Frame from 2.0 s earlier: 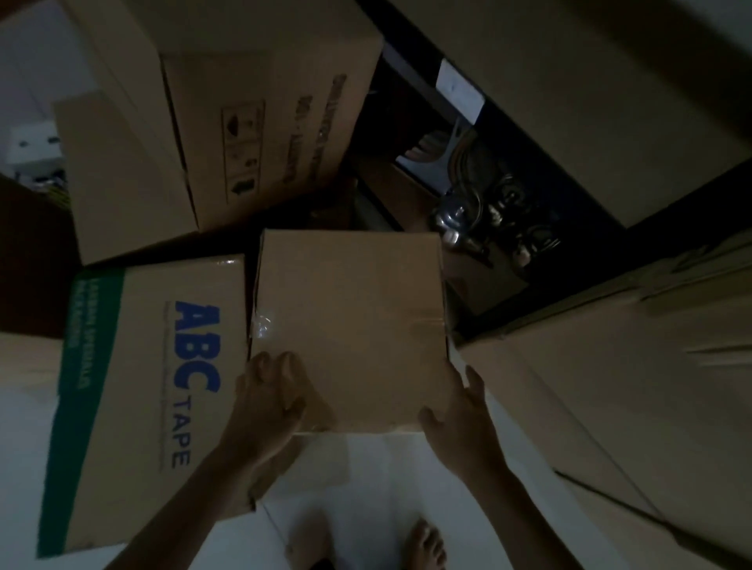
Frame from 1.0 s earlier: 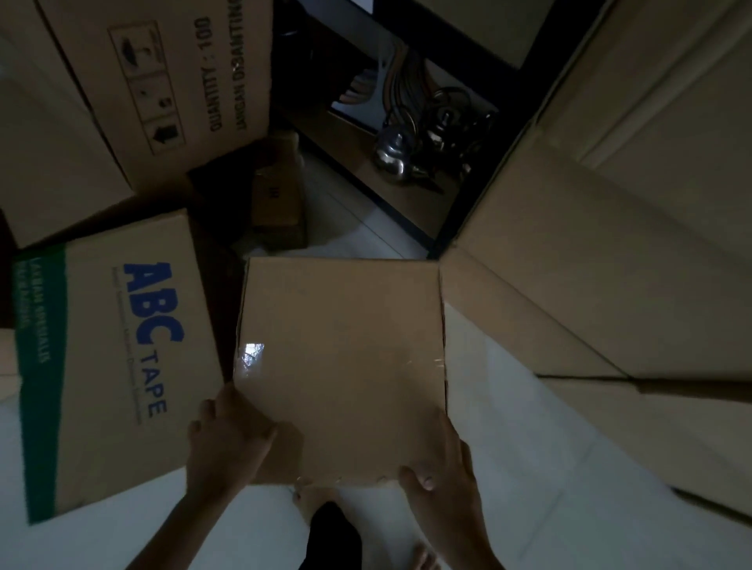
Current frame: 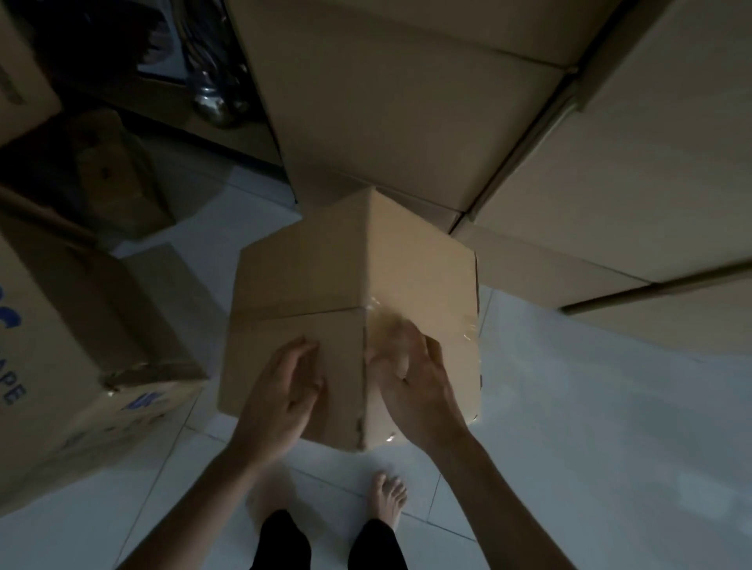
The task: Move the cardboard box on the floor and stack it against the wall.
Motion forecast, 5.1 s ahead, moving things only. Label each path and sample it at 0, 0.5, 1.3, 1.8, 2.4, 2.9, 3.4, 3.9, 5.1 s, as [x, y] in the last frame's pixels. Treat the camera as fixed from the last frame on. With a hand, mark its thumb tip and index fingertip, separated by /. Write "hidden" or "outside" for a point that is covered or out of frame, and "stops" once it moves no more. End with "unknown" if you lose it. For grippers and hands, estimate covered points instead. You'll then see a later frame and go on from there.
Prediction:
plain brown cardboard box: [353, 317] [407, 344] [400, 360] [497, 457] hidden hidden hidden hidden hidden
left hand: [323, 377]/[318, 343] [337, 364]/[340, 328] [344, 343]/[331, 295] [382, 400]/[362, 301] unknown
right hand: [371, 353]/[395, 311] [486, 392]/[529, 353] [463, 397]/[507, 361] [678, 555]/[745, 479] unknown

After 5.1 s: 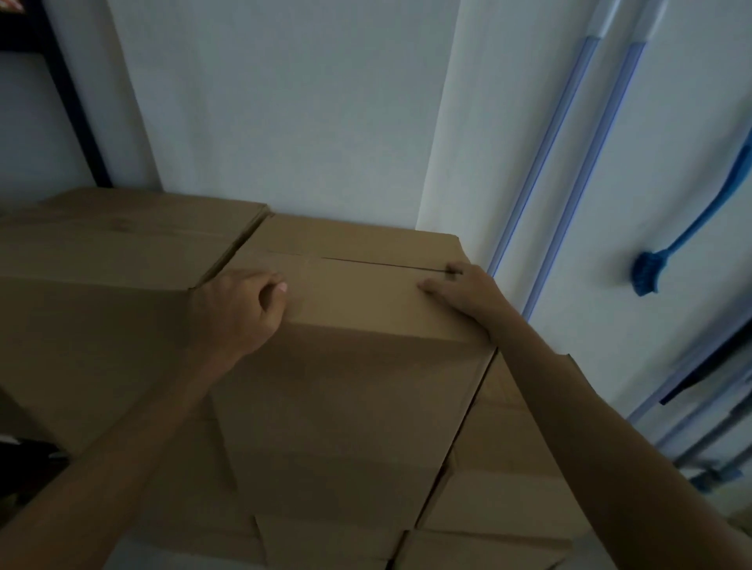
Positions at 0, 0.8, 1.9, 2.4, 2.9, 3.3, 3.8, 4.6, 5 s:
plain brown cardboard box: [353, 329] [358, 349] stops
left hand: [283, 284]/[279, 283] [213, 332]/[208, 308] unknown
right hand: [421, 276]/[447, 262] [325, 323]/[330, 283] outside outside outside outside outside outside outside

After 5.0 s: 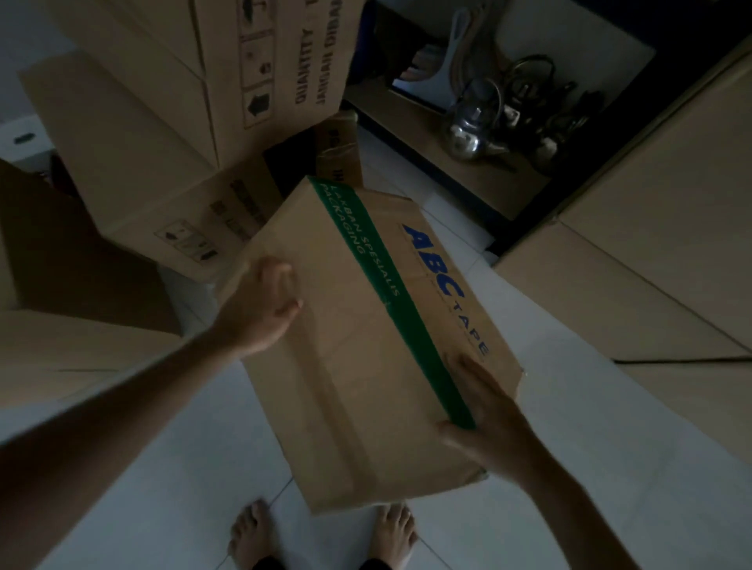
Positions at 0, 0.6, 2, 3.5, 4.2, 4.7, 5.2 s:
ABC Tape cardboard box with green stripe: [370, 347] [410, 391] outside hidden hidden hidden hidden
left hand: [301, 298]/[286, 266] [336, 327]/[333, 272] unknown
right hand: [430, 427]/[449, 347] [508, 399]/[543, 364] unknown

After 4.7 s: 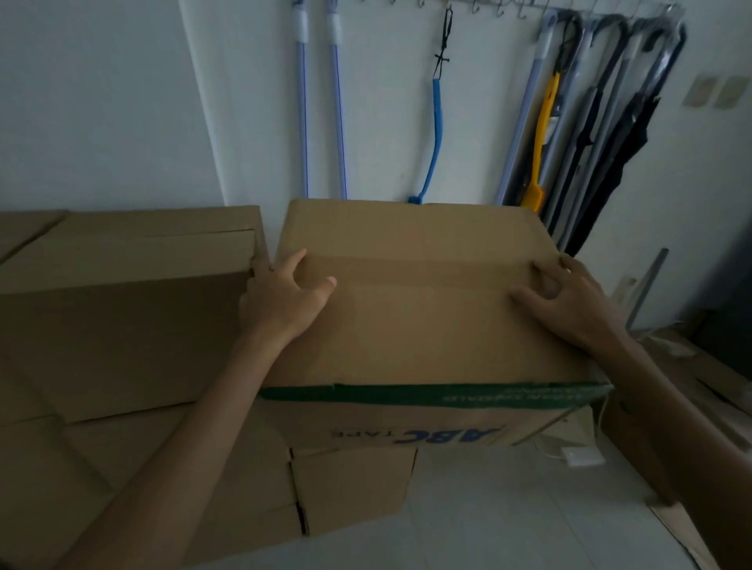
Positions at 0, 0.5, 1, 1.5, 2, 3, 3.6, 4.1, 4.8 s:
ABC Tape cardboard box with green stripe: [423, 320] [391, 276] [377, 287] [378, 285] [385, 285] hidden hidden hidden hidden
left hand: [334, 273]/[304, 244] [327, 236]/[299, 218] [321, 247]/[303, 235] [327, 257]/[313, 250] [327, 259]/[312, 254] outside outside outside outside
right hand: [513, 286]/[537, 259] [458, 249]/[469, 225] [425, 244]/[430, 228] [419, 238]/[425, 226] [413, 241]/[414, 221] outside outside outside outside

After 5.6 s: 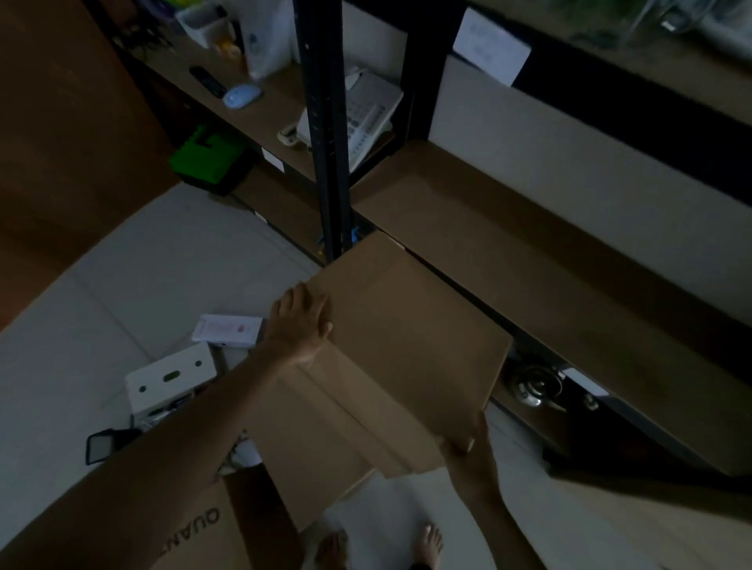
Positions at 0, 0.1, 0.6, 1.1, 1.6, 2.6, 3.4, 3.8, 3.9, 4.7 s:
taped cardboard box with printed end: [394, 353] [396, 353] [363, 363] [330, 436] [310, 478] [326, 567] outside hidden hidden hidden
left hand: [331, 319]/[323, 288] [330, 323]/[317, 284] [261, 398]/[221, 332] [210, 525]/[172, 462] [149, 552]/[152, 560] outside/[184, 521] unknown
right hand: [439, 444]/[477, 407] [438, 444]/[488, 415] [382, 499]/[431, 435] outside/[410, 518] [439, 539]/[434, 510] outside unknown

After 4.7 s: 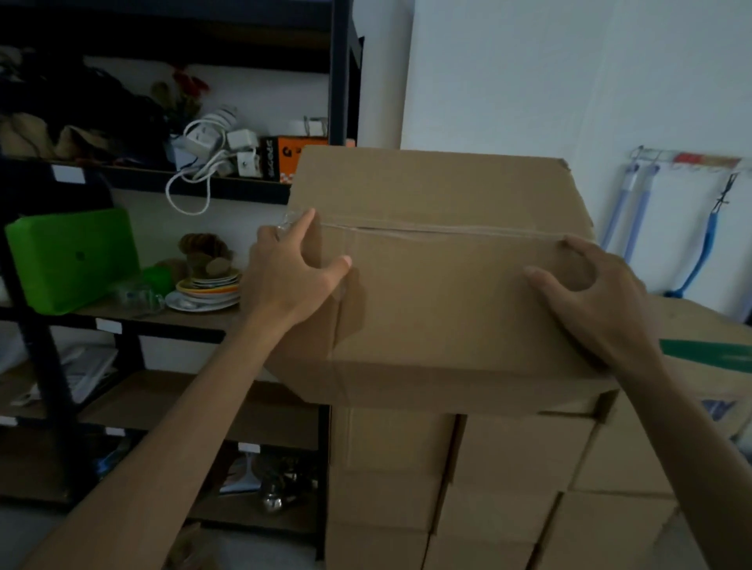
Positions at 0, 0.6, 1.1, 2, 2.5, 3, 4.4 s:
taped cardboard box with printed end: [441, 276] [435, 233] [428, 240] [427, 239] [429, 239] [437, 231] hidden
left hand: [346, 249]/[307, 200] [379, 196]/[353, 165] [381, 179]/[362, 169] [415, 204]/[406, 175] [406, 204]/[398, 172] [364, 248]/[358, 221] outside
right hand: [530, 266]/[564, 234] [505, 204]/[525, 194] [476, 197]/[493, 192] [470, 183]/[475, 198] [458, 188]/[462, 190] [414, 254]/[413, 234] outside

